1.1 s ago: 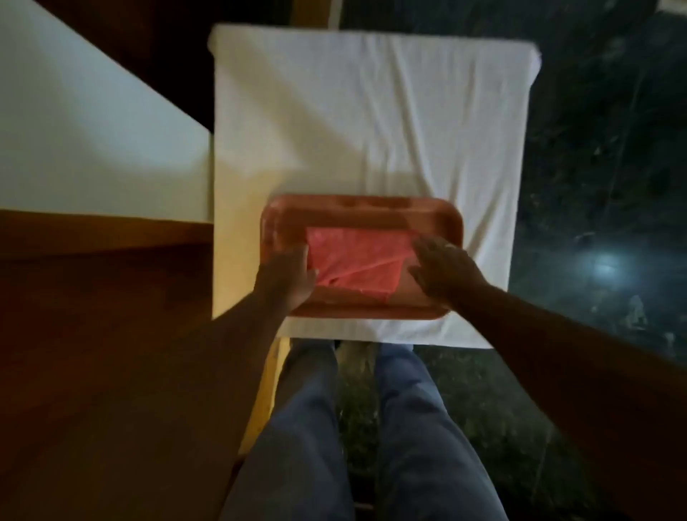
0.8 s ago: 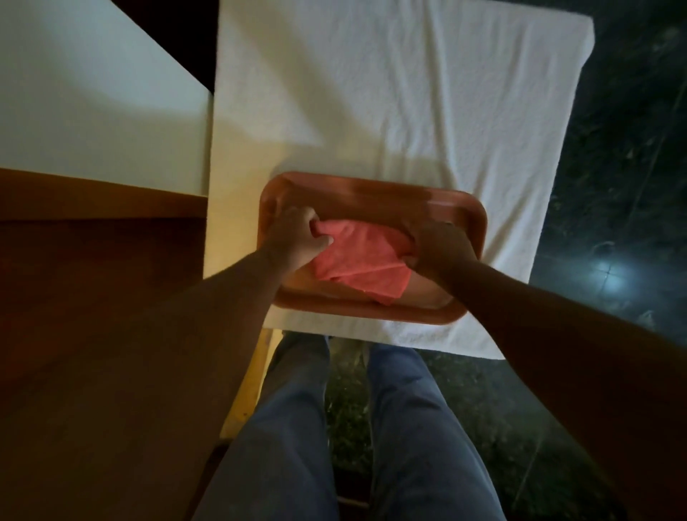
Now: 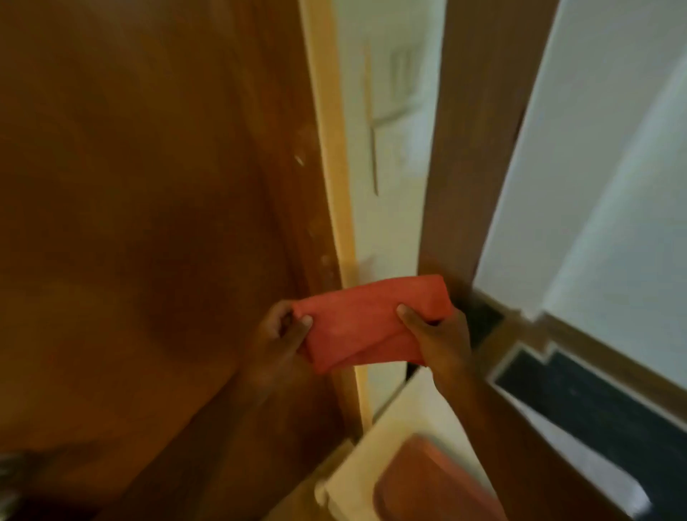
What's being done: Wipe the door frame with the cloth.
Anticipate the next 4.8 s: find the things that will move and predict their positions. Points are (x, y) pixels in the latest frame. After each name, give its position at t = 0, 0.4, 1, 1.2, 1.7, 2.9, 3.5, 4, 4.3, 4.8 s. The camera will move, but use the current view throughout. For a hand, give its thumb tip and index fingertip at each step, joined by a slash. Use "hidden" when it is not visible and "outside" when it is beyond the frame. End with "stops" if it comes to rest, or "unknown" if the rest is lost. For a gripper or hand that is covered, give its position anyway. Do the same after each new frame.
pink cloth: (370, 320) (293, 255) (287, 48) (327, 289) (320, 261) hidden outside hidden hidden hidden
left hand: (306, 317)/(305, 310) (255, 268)/(248, 255) (178, 113)/(131, 32) (182, 116)/(133, 32) (181, 114)/(127, 28) unknown
right hand: (392, 302)/(411, 298) (307, 239)/(345, 224) (269, 109)/(300, 65) (305, 295)/(324, 279) (295, 268)/(316, 242) unknown

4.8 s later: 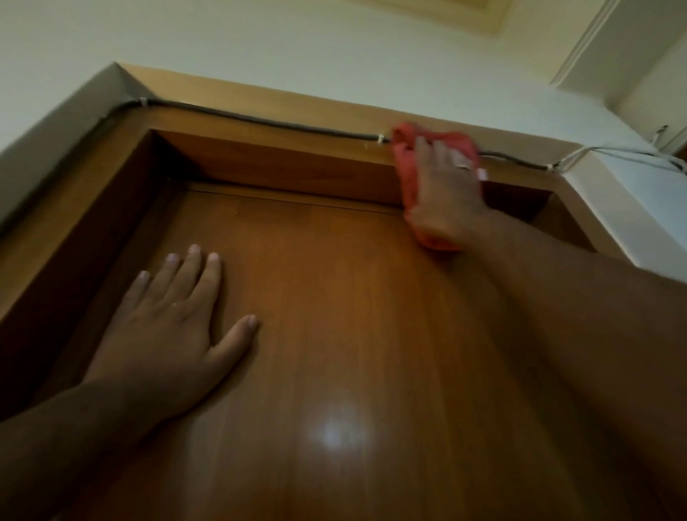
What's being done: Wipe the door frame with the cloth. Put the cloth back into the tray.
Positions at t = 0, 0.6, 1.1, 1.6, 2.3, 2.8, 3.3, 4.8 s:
pink cloth: (433, 180) (425, 178) (212, 155) (535, 218) outside outside hidden hidden
left hand: (236, 317)/(199, 245) (232, 313)/(200, 240) (232, 314)/(200, 241) (249, 313)/(206, 257) outside/(472, 472) unknown
right hand: (387, 216)/(393, 138) (400, 209)/(424, 143) (228, 202)/(183, 116) (527, 246)/(549, 176) (682, 498)/(673, 403) unknown

